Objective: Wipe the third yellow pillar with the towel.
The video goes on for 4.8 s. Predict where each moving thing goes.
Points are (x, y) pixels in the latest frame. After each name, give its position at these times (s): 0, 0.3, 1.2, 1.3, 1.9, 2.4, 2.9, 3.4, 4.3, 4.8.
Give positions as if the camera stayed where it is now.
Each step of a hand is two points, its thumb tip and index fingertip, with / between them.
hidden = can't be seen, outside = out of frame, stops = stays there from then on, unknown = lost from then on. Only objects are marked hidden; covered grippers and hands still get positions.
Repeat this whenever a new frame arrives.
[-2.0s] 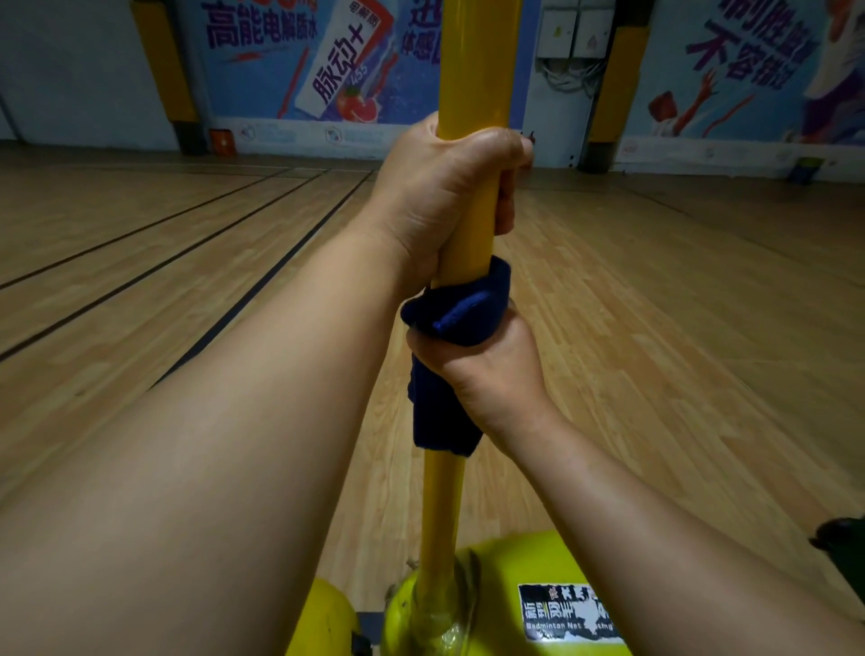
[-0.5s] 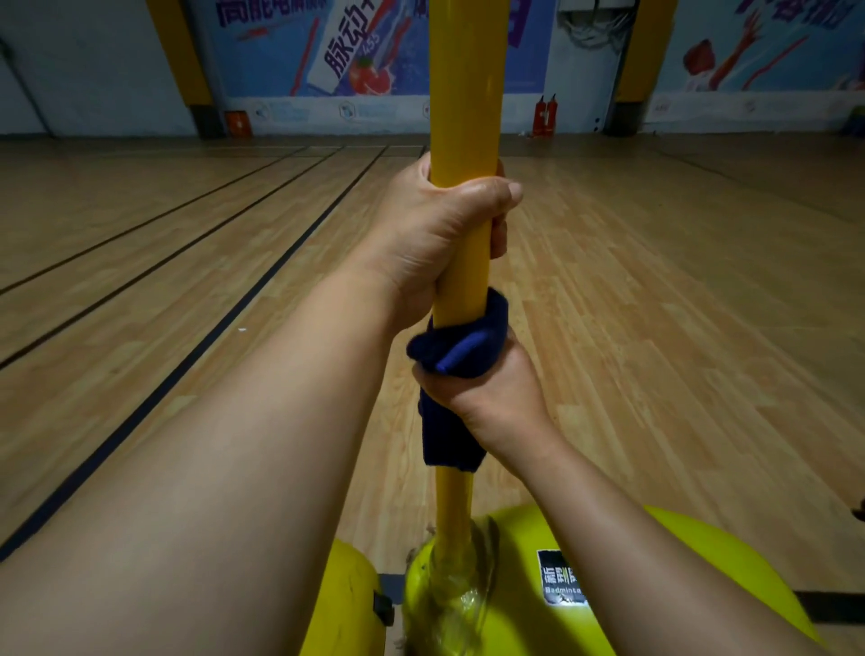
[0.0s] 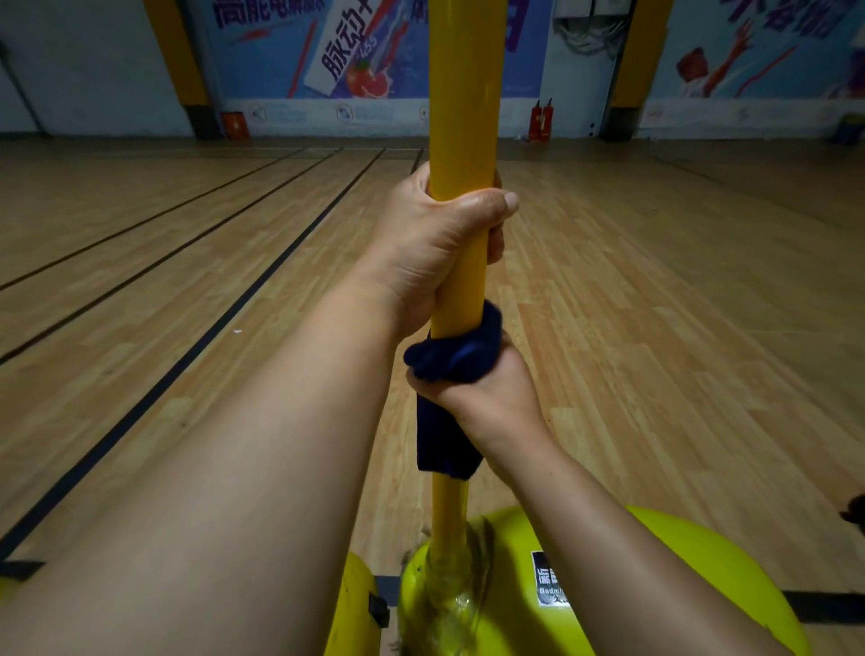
blue towel: (451, 375) (454, 358) (451, 405) (456, 390) (447, 440) (460, 398) (452, 446) (457, 408) hidden hidden
left hand: (512, 210)/(487, 184) (513, 212)/(484, 186) (505, 263)/(480, 246) (504, 279)/(482, 260) (500, 280)/(478, 264) (515, 265)/(475, 238) (503, 282)/(470, 247) (502, 282)/(468, 245) (507, 349)/(475, 323) (505, 354)/(477, 326)
right hand: (408, 376)/(444, 324) (410, 362)/(445, 313) (413, 414)/(440, 361) (414, 398)/(446, 341) (422, 457)/(442, 405) (415, 410)/(440, 360) (419, 457)/(445, 408) (416, 404)/(446, 357) unknown

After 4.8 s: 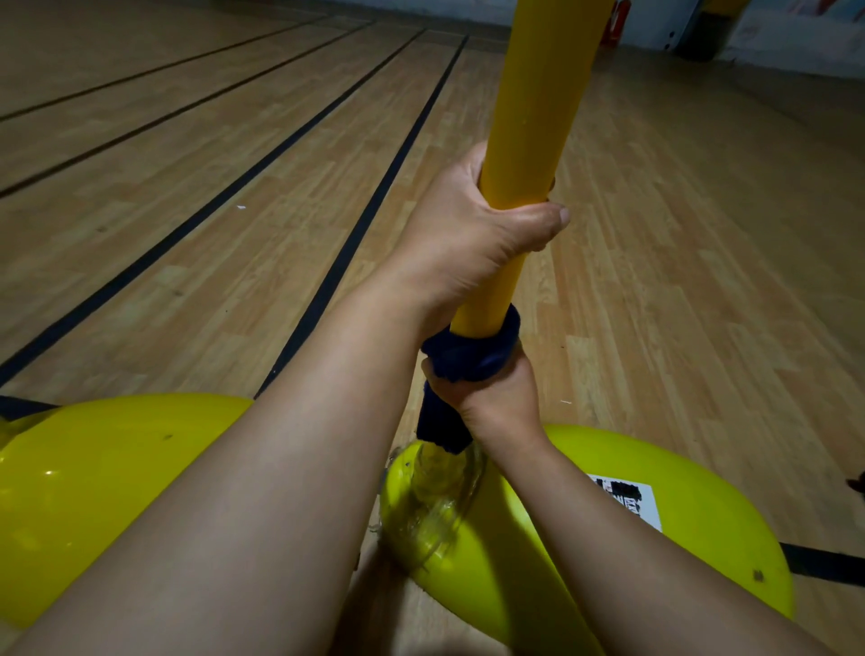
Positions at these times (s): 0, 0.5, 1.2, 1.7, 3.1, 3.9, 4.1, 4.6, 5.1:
blue towel: hidden (461, 375) (469, 356) (471, 356) (458, 393) (464, 380) (457, 396) (443, 448) (448, 405)
left hand: (569, 217)/(538, 175) (564, 225)/(538, 180) (566, 219)/(536, 172) (558, 233)/(530, 197) (526, 305)/(514, 284) (529, 305)/(512, 286) (526, 310)/(513, 288) (530, 312)/(514, 287) (534, 313)/(515, 289)

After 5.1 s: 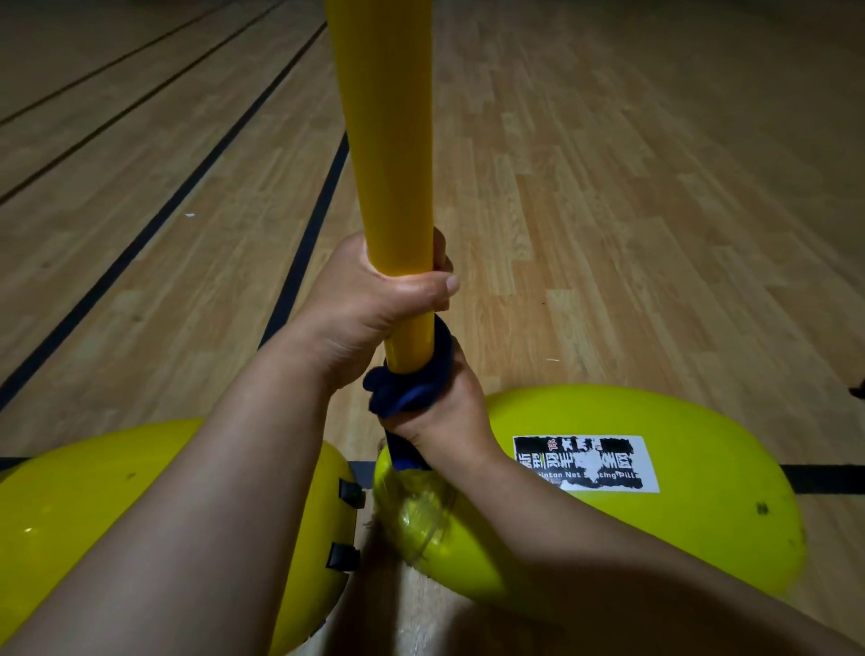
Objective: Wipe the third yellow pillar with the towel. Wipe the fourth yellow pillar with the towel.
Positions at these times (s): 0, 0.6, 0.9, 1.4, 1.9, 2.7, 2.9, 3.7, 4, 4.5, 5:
blue towel: (409, 395) (424, 432) (449, 408) (573, 155) hidden hidden hidden hidden hidden hidden hidden
left hand: (464, 286)/(441, 262) (464, 282)/(433, 257) (463, 286)/(440, 268) (302, 104)/(332, 66) unknown
right hand: (390, 380)/(400, 349) (406, 450)/(420, 402) (452, 433)/(447, 393) (550, 173)/(554, 64) unknown

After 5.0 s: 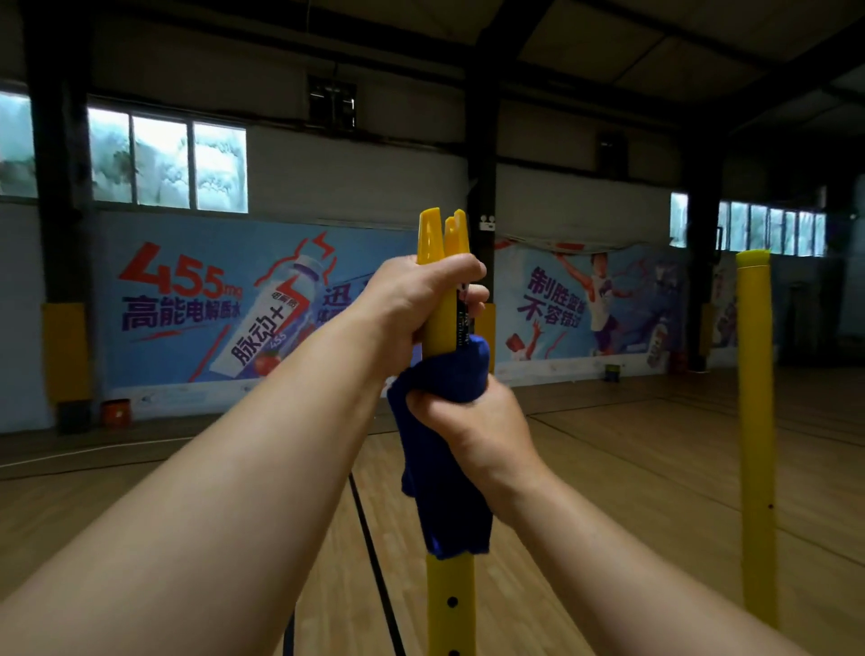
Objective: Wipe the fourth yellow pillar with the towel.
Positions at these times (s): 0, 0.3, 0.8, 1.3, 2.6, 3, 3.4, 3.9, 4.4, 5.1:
blue towel: (439, 444) (443, 452) (436, 451) (438, 432) (432, 486) (434, 559) (429, 487) (432, 530) (432, 490) (438, 643)
left hand: (481, 274)/(470, 279) (485, 277)/(476, 277) (484, 289)/(476, 275) (484, 285)/(474, 278) (484, 323)/(470, 314) (485, 323)/(472, 316) (483, 324)/(469, 315) (486, 351)/(471, 339) (488, 379)/(471, 364) (490, 446)/(481, 415)
right hand: (407, 409)/(418, 388) (403, 416)/(422, 375) (403, 406)/(425, 383) (397, 383)/(425, 355) (425, 471)/(468, 436) (415, 528)/(486, 480) (418, 441)/(476, 411) (415, 497)/(480, 460) (418, 459)/(480, 418) (439, 569)/(432, 591)

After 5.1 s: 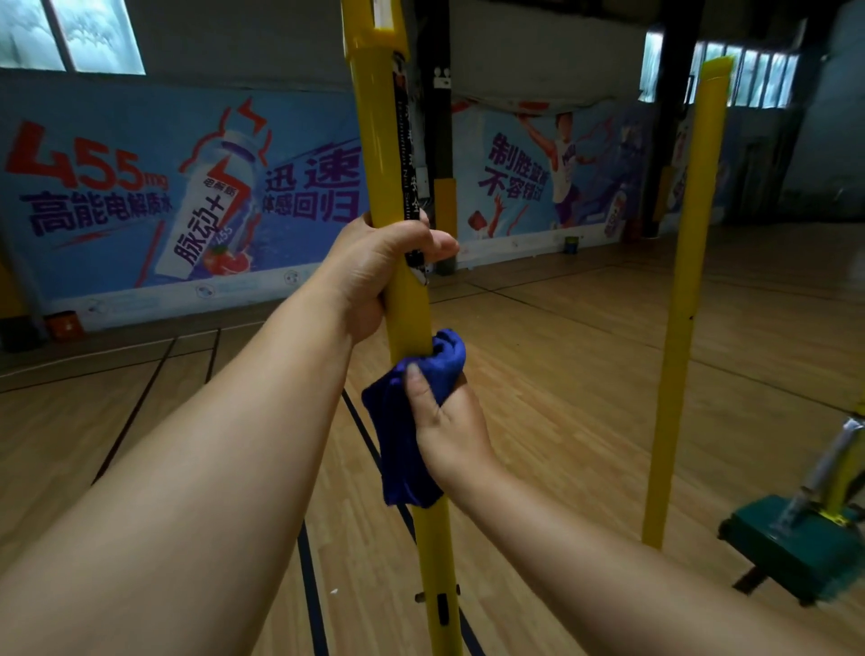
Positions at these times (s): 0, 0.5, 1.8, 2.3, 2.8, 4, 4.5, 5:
blue towel: (408, 419) (422, 341) (420, 423) (421, 388) (416, 412) (418, 473) (415, 439) (420, 474)
left hand: (442, 252)/(434, 228) (443, 227)/(443, 235) (438, 255)/(437, 254) (437, 255)/(435, 253) (434, 258)/(434, 257) (448, 321)/(425, 282) stops
right hand: (404, 363)/(401, 388) (439, 253)/(409, 309) (383, 415)/(388, 392) (376, 371)/(389, 338) (377, 390)/(389, 373) (378, 455)/(411, 423) (377, 422)/(403, 384) (379, 453)/(405, 418)

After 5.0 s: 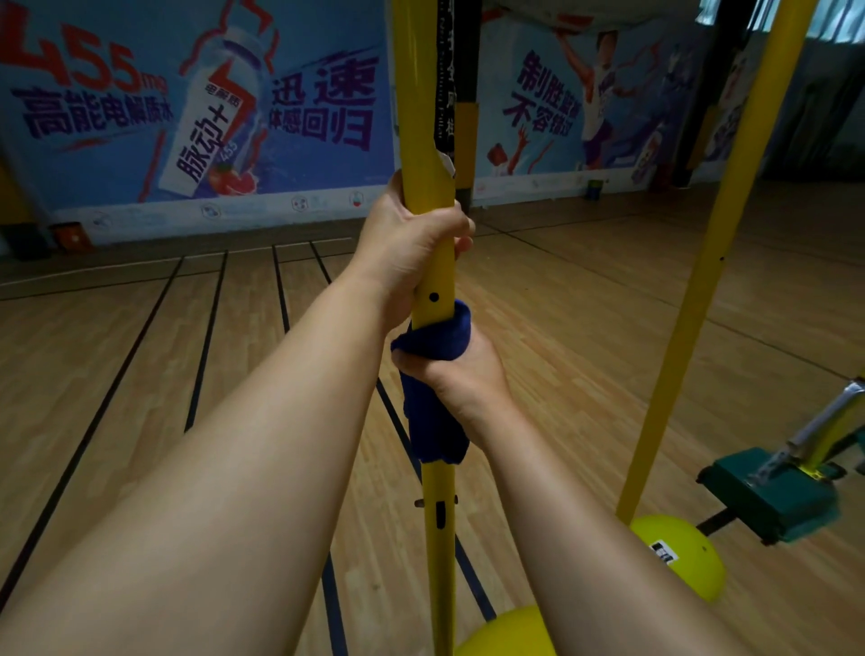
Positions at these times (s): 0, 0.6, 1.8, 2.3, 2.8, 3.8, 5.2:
blue towel: (431, 383) (432, 367) (433, 389) (441, 387) (455, 402) (449, 377) (450, 470)
left hand: (474, 223)/(450, 176) (468, 229)/(443, 185) (466, 211)/(431, 168) (471, 260)/(459, 263) (469, 255)/(461, 261) (468, 257)/(453, 262) (467, 312)/(455, 312)
right hand: (392, 359)/(419, 329) (401, 347)/(416, 321) (397, 391)/(418, 352) (420, 369)/(426, 336) (442, 390)/(427, 387) (446, 350)/(426, 346) (427, 466)/(432, 454)

